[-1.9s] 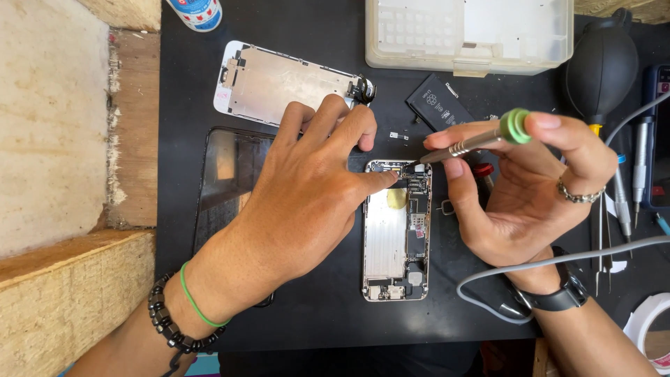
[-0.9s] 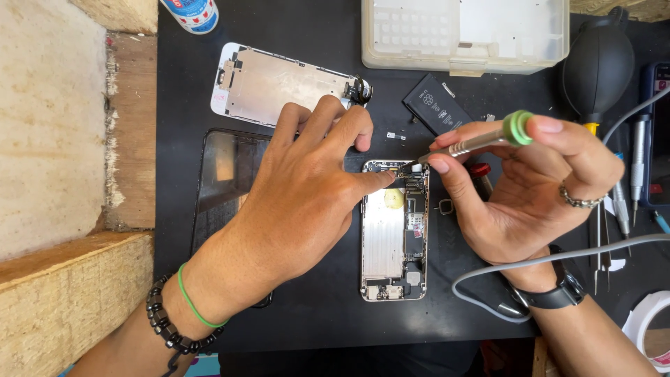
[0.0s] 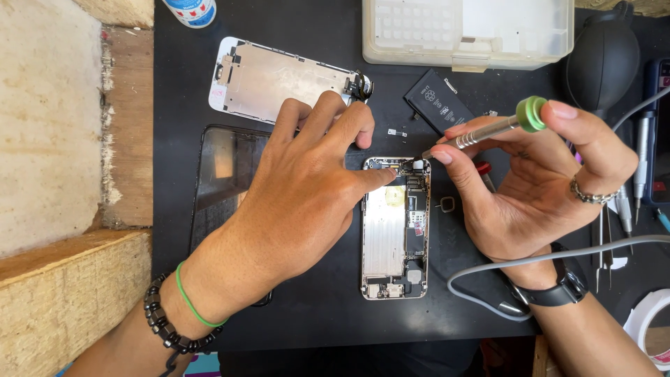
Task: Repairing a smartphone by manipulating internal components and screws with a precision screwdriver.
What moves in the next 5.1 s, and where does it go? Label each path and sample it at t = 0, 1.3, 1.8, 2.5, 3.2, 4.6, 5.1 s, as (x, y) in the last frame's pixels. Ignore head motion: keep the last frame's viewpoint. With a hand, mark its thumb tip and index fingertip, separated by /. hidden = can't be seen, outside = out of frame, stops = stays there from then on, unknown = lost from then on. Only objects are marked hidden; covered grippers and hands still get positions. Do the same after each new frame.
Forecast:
green-capped precision screwdriver: (476, 136) (463, 147) (469, 152) (517, 137) (581, 106) (472, 223) (463, 230)
left hand: (345, 176)/(386, 177) (342, 176)/(376, 184) (341, 173)/(377, 181) (342, 176)/(389, 174) (339, 174)/(398, 171) stops
right hand: (436, 142)/(553, 117) (437, 153)/(517, 123) (425, 154)/(533, 138) (477, 133)/(624, 125) (551, 110)/outside (470, 238)/(468, 170) (471, 238)/(491, 171)

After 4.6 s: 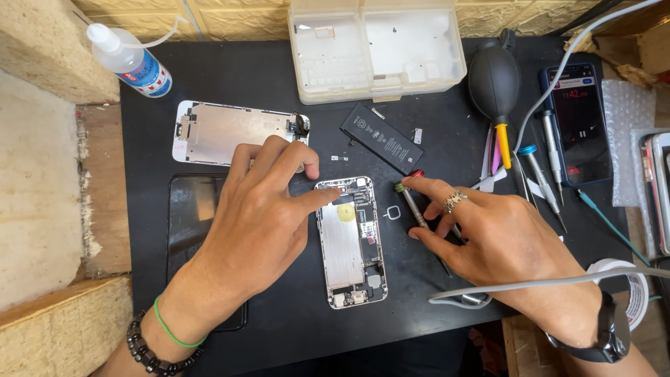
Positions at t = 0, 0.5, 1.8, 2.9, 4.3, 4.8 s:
red-capped precision screwdriver: (444, 214) (444, 214) (451, 195) (389, 139) (371, 170) (372, 169)
left hand: (290, 199)/(336, 192) (293, 198)/(337, 192) (295, 197)/(335, 194) (298, 197)/(324, 201) (296, 194)/(313, 208) (298, 191)/(314, 207)
right hand: (418, 239)/(404, 180) (414, 238)/(416, 179) (451, 197)/(452, 147) (388, 141)/(436, 109) (374, 175)/(404, 151) (367, 174)/(408, 153)

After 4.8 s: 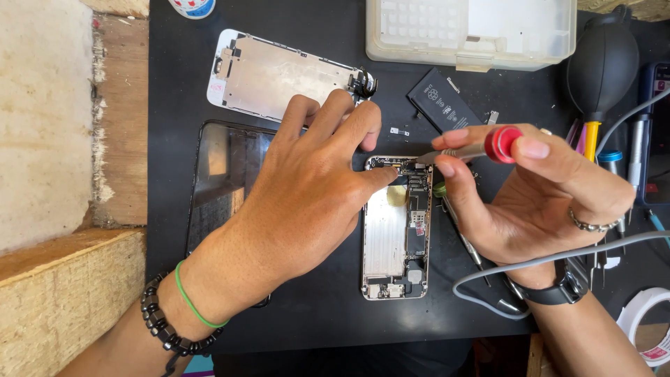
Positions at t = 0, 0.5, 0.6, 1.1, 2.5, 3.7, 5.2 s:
red-capped precision screwdriver: (461, 153) (471, 147) (469, 149) (469, 150) (470, 143) (475, 135) (492, 130)
right hand: (443, 157)/(522, 140) (452, 159)/(532, 132) (451, 154)/(526, 129) (445, 160)/(532, 130) (449, 157)/(532, 132) (442, 134)/(538, 120) (444, 129)/(550, 108)

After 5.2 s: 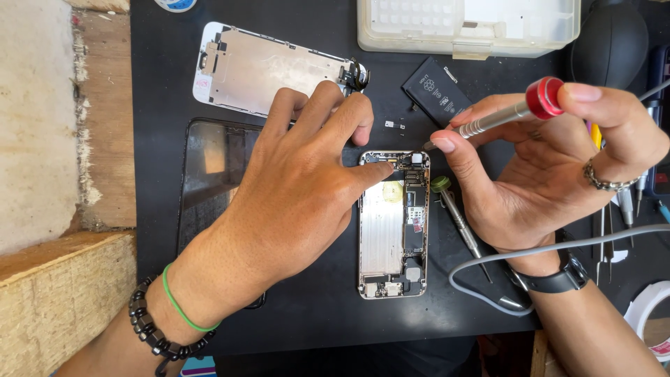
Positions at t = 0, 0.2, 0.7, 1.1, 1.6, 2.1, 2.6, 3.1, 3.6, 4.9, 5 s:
green-capped precision screwdriver: (463, 226) (463, 226) (463, 226) (463, 226) (463, 226) (463, 226) (463, 226) (463, 226) (468, 226) (491, 138) (489, 139)
red-capped precision screwdriver: (486, 123) (480, 123) (496, 123) (516, 113) (555, 102) (616, 144) (537, 198) (527, 195) stops
left hand: (339, 166)/(370, 176) (339, 164)/(368, 177) (345, 154)/(365, 179) (339, 158)/(362, 184) (331, 162)/(364, 181) (337, 166)/(391, 169) (342, 160)/(387, 171) (331, 161)/(369, 179) (330, 164)/(359, 183) (342, 155)/(353, 185) (342, 155)/(353, 185)
right hand: (438, 122)/(548, 97) (436, 122)/(530, 93) (456, 115)/(586, 100) (476, 105)/(624, 89) (501, 94)/outside (530, 152)/(582, 66) (510, 204)/(509, 140) (514, 184)/(536, 116) (459, 217)/(456, 171) (502, 129)/(594, 132) (498, 131)/(588, 133)

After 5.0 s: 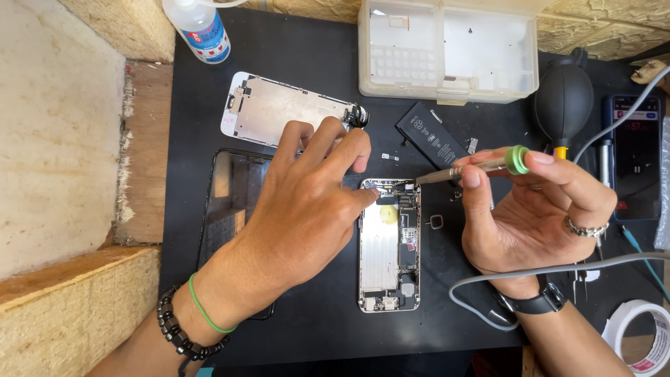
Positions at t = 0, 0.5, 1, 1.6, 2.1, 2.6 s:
green-capped precision screwdriver: (466, 170) (464, 169) (453, 174) (443, 171) stops
left hand: (345, 181)/(354, 207) (345, 181)/(352, 207) (348, 178)/(352, 207) (345, 177)/(349, 206) (337, 176)/(341, 210) (340, 177)/(341, 211)
right hand: (473, 164)/(538, 167) (466, 165)/(530, 166) (428, 179)/(509, 172) (425, 181)/(489, 164) (436, 177)/(495, 156) (422, 182)/(497, 160)

